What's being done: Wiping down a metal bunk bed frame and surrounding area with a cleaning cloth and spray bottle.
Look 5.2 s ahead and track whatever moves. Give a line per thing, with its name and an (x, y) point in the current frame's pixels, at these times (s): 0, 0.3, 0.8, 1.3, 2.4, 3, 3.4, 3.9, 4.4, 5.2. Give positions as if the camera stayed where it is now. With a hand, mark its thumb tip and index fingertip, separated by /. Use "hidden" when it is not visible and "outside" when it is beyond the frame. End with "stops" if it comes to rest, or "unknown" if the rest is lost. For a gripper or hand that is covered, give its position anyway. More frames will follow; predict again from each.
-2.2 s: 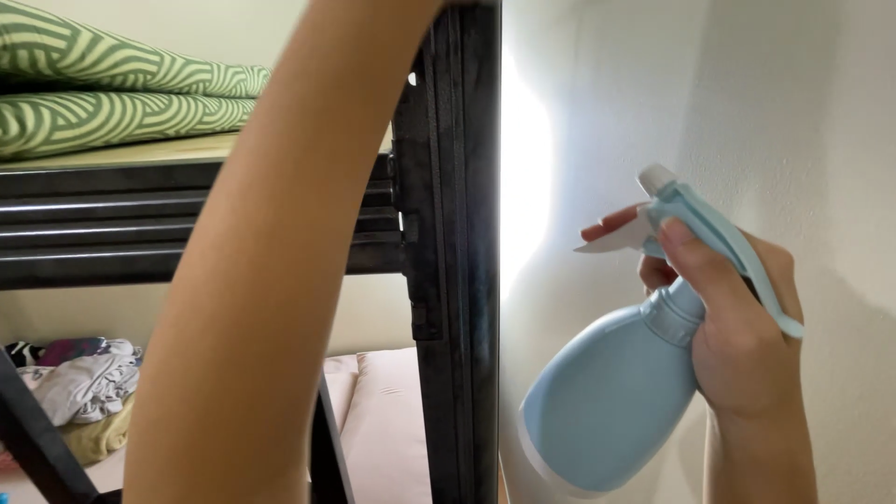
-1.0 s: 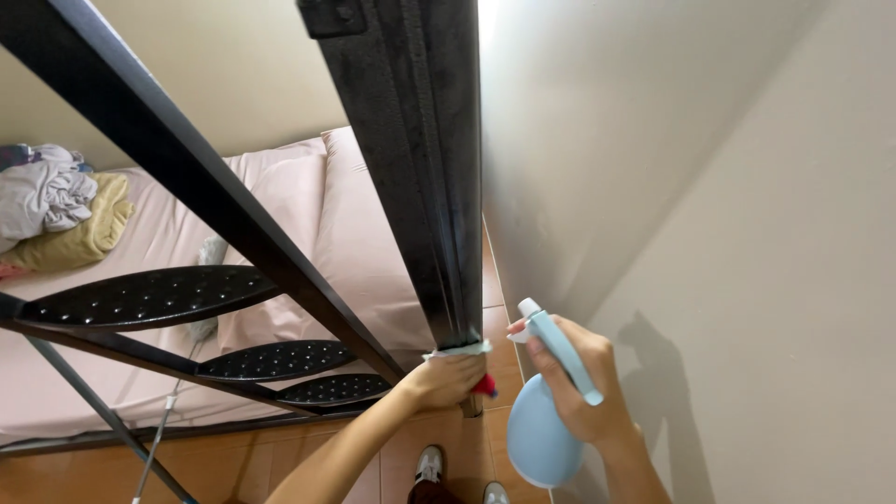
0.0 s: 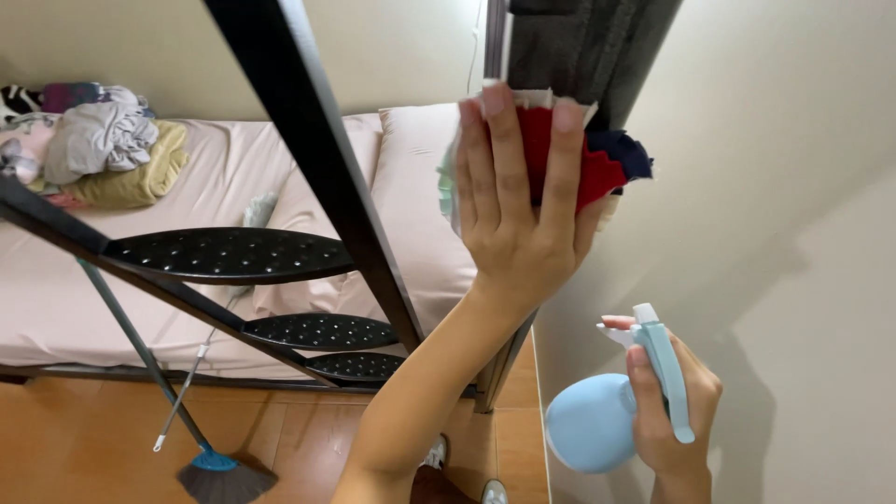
light blue spray bottle: (619, 409) (603, 393) (628, 417) (618, 423) (467, 462) (347, 443) (332, 428) (305, 448) (354, 477) outside
red, navy and white cleaning cloth: (549, 157) (520, 297) (488, 345) (494, 149) (383, 379) (300, 303) (288, 297) (281, 358) (375, 340) (578, 293)
left hand: (607, 188)/(565, 112) (529, 321)/(549, 297) (491, 361)/(496, 344) (495, 158)/(485, 108) (361, 378)/(373, 361) (341, 323)/(322, 289) (303, 311)/(301, 285) (269, 360)/(275, 353) (395, 358)/(384, 327) (556, 332)/(581, 302)
right hand: (634, 340)/(617, 317) (622, 330)/(608, 311) (656, 354)/(644, 332) (661, 353)/(648, 340) (476, 396)/(464, 371) (357, 385)/(351, 373) (346, 374)/(345, 360) (325, 396)/(327, 385) (377, 429)/(376, 415) outside/(614, 487)

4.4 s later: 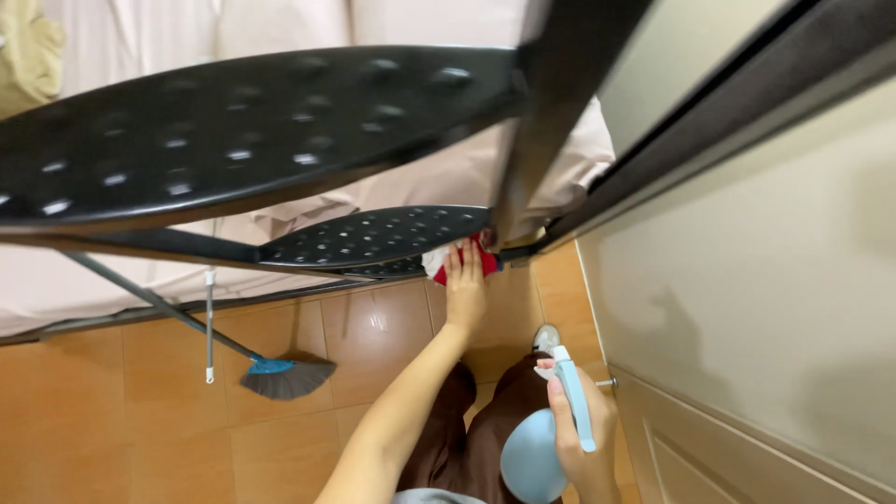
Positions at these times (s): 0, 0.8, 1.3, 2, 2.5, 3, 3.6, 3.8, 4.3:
light blue spray bottle: (546, 438) (840, 485) outside (819, 462) (831, 503) outside outside outside outside
red, navy and white cleaning cloth: (462, 259) (803, 183) (606, 295) (646, 252) (589, 292) (559, 428) outside outside (340, 490)
left hand: (487, 276)/(471, 243) (761, 237)/(810, 195) (589, 294)/(615, 280) (637, 284)/(649, 268) (580, 304)/(599, 294) (533, 393)/(556, 401) outside outside outside/(322, 484)
right hand: (558, 382)/(547, 364) (859, 431)/(842, 407) outside/(738, 499) (833, 441)/(820, 422) (842, 475)/(827, 454) outside/(712, 488) outside outside outside

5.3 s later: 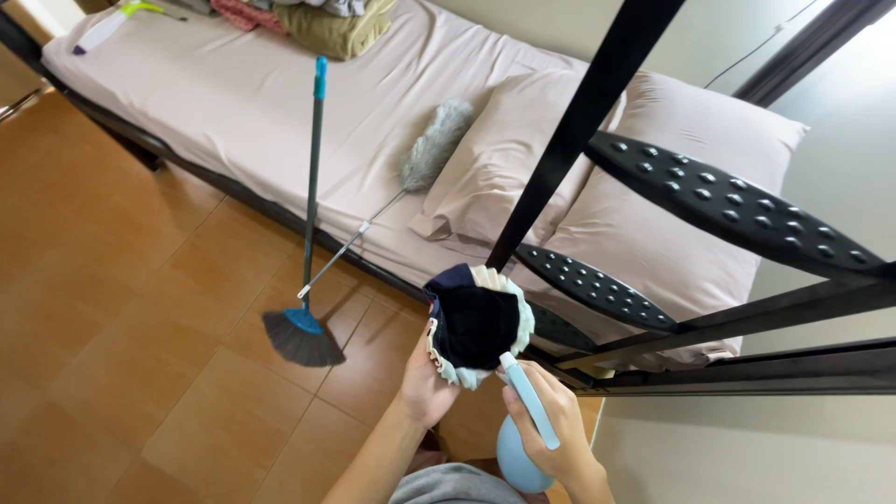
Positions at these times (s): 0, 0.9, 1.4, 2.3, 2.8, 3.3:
light blue spray bottle: (524, 434) (622, 359) (655, 364) (596, 309) (583, 296) hidden
red, navy and white cleaning cloth: (477, 323) (640, 96) outside (602, 177) (501, 232) (338, 404)
left hand: (432, 316)/(463, 305) (643, 137)/(600, 66) outside (604, 187)/(611, 162) (470, 249)/(491, 249) (302, 420)/(320, 405)
right hand: (511, 389)/(505, 373) (646, 295)/(632, 265) (684, 297)/(665, 268) unknown

